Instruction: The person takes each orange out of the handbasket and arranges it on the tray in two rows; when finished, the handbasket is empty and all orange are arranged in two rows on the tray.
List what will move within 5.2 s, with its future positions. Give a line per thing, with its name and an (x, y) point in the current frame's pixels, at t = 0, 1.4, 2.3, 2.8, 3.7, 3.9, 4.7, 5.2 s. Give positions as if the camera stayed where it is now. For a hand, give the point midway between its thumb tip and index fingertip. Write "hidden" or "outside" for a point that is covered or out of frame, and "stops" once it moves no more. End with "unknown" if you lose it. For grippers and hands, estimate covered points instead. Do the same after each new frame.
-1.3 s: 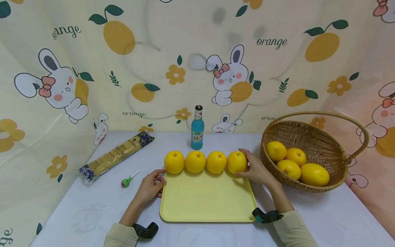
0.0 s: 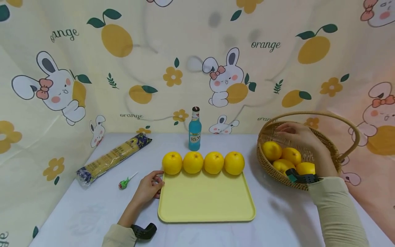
orange: (272, 151) (271, 152) (280, 144) (271, 147) (207, 167) (197, 171) (182, 186) (178, 186)
right hand: (281, 132) (271, 142) (283, 140) (275, 145) (208, 165) (199, 172) (183, 187) (182, 186)

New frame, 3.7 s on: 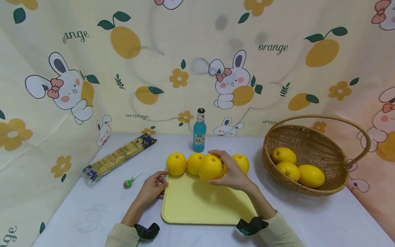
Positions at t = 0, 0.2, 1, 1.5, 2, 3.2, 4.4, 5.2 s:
orange: (211, 169) (201, 172) (186, 187) (182, 187) (177, 183) stops
right hand: (212, 167) (203, 173) (187, 189) (186, 187) (181, 184) (178, 183) (244, 157) (284, 146)

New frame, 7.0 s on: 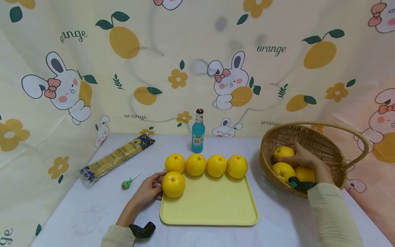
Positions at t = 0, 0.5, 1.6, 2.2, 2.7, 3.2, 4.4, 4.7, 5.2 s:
orange: (284, 156) (281, 145) (232, 164) (200, 190) (198, 188) (198, 188) (196, 184) stops
right hand: (287, 151) (284, 142) (233, 163) (201, 188) (199, 189) (204, 188) (208, 176) (229, 164) (277, 145)

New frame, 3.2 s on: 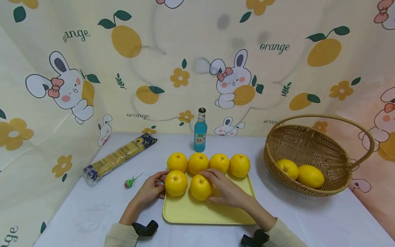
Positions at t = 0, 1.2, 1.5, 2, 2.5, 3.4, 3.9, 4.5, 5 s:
orange: (310, 176) (310, 176) (310, 176) (310, 176) (310, 176) (310, 176) (312, 178) (311, 165) (296, 155)
right hand: (207, 187) (211, 175) (232, 163) (280, 144) (305, 138) unknown

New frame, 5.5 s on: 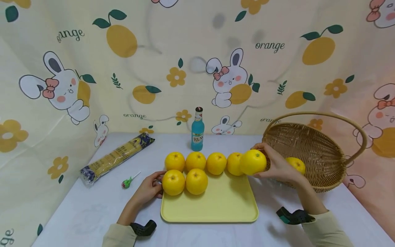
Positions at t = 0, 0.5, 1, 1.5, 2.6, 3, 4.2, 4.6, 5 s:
orange: (253, 163) (227, 176) (221, 183) stops
orange: (296, 165) (296, 165) (296, 165) (296, 165) (296, 165) (296, 165) hidden (295, 156) (291, 157)
right hand: (257, 162) (232, 175) (225, 183) (223, 181) (246, 159) (278, 138) unknown

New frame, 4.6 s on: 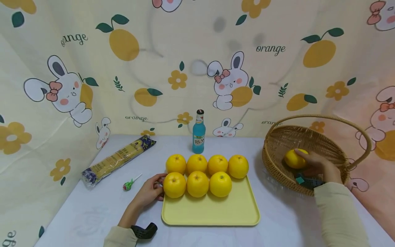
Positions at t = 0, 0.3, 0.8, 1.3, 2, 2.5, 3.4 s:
orange: (296, 158) (292, 160) (288, 149) (282, 141) (254, 167) (246, 184) (244, 185)
right hand: (302, 153) (296, 158) (291, 146) (286, 139) (257, 166) (249, 183) (246, 185)

